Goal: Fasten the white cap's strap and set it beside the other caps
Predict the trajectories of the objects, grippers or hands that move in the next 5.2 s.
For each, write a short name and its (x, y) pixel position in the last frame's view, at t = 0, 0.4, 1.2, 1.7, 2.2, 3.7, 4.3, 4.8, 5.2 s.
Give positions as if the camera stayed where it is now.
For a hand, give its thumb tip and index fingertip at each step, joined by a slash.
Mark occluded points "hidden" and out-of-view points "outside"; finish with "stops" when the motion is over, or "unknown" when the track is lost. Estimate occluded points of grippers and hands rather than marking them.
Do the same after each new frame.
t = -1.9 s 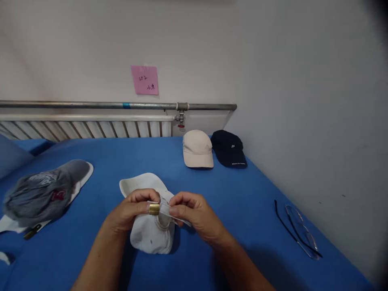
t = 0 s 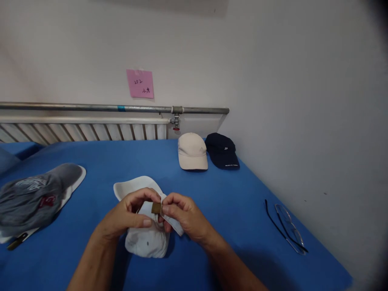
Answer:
white baseball cap: (146, 222) (147, 222) (147, 222) (146, 223) (146, 223) (145, 221) (150, 218) (155, 219) (155, 220)
left hand: (150, 224)/(158, 203) (157, 212)/(159, 201) (159, 207)/(159, 197) (160, 207)/(162, 198) (160, 207)/(163, 199) (142, 202)/(148, 195) (134, 214)/(143, 199) (159, 201)/(148, 205) (167, 207)/(160, 203)
right hand: (161, 207)/(164, 210) (161, 207)/(163, 209) (163, 209)/(165, 204) (164, 210)/(168, 201) (166, 208)/(169, 201) (176, 213)/(168, 202) (182, 201)/(177, 196) (185, 197)/(182, 194) (175, 198)/(171, 210)

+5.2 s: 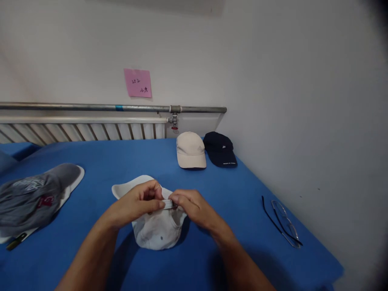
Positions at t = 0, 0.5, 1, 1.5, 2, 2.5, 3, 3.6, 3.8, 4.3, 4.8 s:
white baseball cap: (154, 217) (145, 217) (146, 216) (147, 217) (148, 217) (146, 220) (146, 226) (148, 226) (148, 227) (150, 226) (152, 219)
left hand: (166, 204)/(159, 201) (152, 218)/(155, 220) (153, 216)/(149, 218) (154, 215)/(150, 216) (154, 216)/(149, 216) (154, 217)/(147, 221) (152, 223)/(148, 223) (151, 218)/(153, 217) (147, 215)/(150, 215) (155, 213)/(162, 212) (164, 199)/(166, 202)
right hand: (173, 196)/(170, 207) (169, 210)/(164, 212) (162, 209)/(159, 217) (162, 205)/(163, 214) (160, 203)/(165, 213) (155, 220)/(160, 220) (156, 212)/(163, 220) (161, 214)/(157, 207) (171, 199)/(168, 200) (168, 203)/(164, 207) (170, 196)/(168, 197)

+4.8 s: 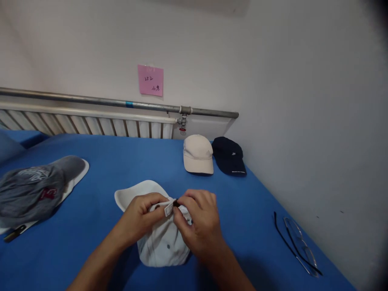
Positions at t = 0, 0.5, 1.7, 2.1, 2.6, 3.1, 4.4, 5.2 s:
white baseball cap: (159, 228) (158, 229) (157, 233) (157, 235) (156, 236) (156, 236) (159, 235) (159, 237)
left hand: (172, 207)/(174, 210) (171, 210)/(175, 215) (158, 218)/(159, 219) (161, 222)/(164, 226) (164, 217)/(160, 223) (164, 219)/(161, 222) (170, 224)/(163, 222) (171, 217)/(167, 220)
right hand: (179, 205)/(176, 205) (180, 209)/(175, 206) (177, 215)/(173, 215) (172, 220)/(172, 221) (172, 217)/(171, 220) (174, 221)/(173, 214) (171, 216)/(178, 224) (173, 209)/(177, 219)

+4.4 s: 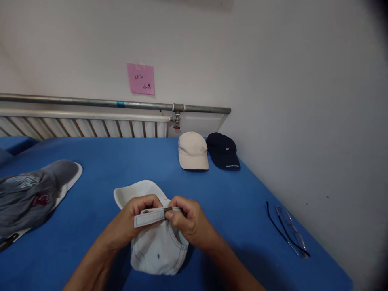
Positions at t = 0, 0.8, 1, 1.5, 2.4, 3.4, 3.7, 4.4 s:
left hand: (166, 220)/(159, 219) (166, 213)/(163, 217) (158, 217)/(155, 219) (159, 224)/(156, 225) (162, 209)/(169, 222) (158, 210)/(157, 198) (160, 210)/(158, 198) (161, 209)/(158, 199)
right hand: (167, 212)/(174, 219) (169, 205)/(173, 214) (176, 196)/(177, 205) (160, 222)/(156, 213) (169, 222)/(166, 217) (170, 215)/(171, 219) (173, 214)/(169, 222) (169, 211)/(165, 221)

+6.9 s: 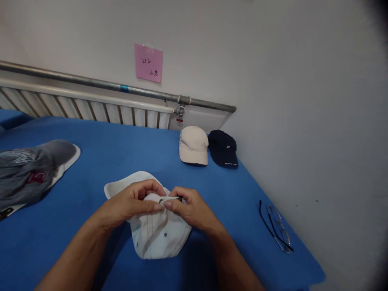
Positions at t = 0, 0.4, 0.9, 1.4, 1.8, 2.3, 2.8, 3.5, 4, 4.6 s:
white baseball cap: (156, 218) (158, 217) (163, 208) (157, 224) (163, 233) (166, 246) (156, 244) (171, 247) (201, 267) (219, 271)
left hand: (163, 205)/(163, 194) (158, 212)/(160, 201) (159, 218)/(163, 207) (150, 214)/(155, 205) (163, 228)/(166, 225) (162, 266)/(161, 270) (147, 280)/(148, 284) (150, 247)/(166, 225) (188, 220)/(177, 218) (217, 260)/(205, 249)
right hand: (165, 200)/(171, 206) (177, 202)/(178, 199) (190, 191)/(192, 188) (178, 211)/(167, 207) (176, 225)/(171, 218) (185, 252)/(172, 266) (166, 262)/(162, 276) (181, 236)/(176, 240) (219, 215)/(214, 215) (225, 209)/(218, 208)

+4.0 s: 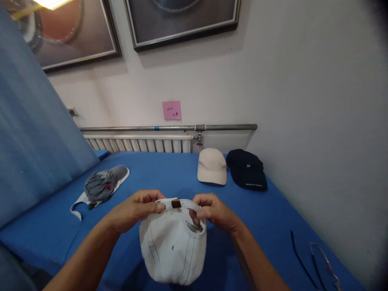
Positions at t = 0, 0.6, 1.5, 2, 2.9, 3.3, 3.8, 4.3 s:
white baseball cap: (173, 241) (188, 252) (216, 272) (239, 289) (204, 289) (193, 247) (185, 228) (188, 207)
left hand: (165, 206)/(165, 209) (178, 231)/(178, 231) (178, 211)/(190, 204) (233, 251)/(235, 245) (162, 250)/(169, 241) unknown
right hand: (196, 214)/(194, 215) (205, 213)/(203, 214) unknown

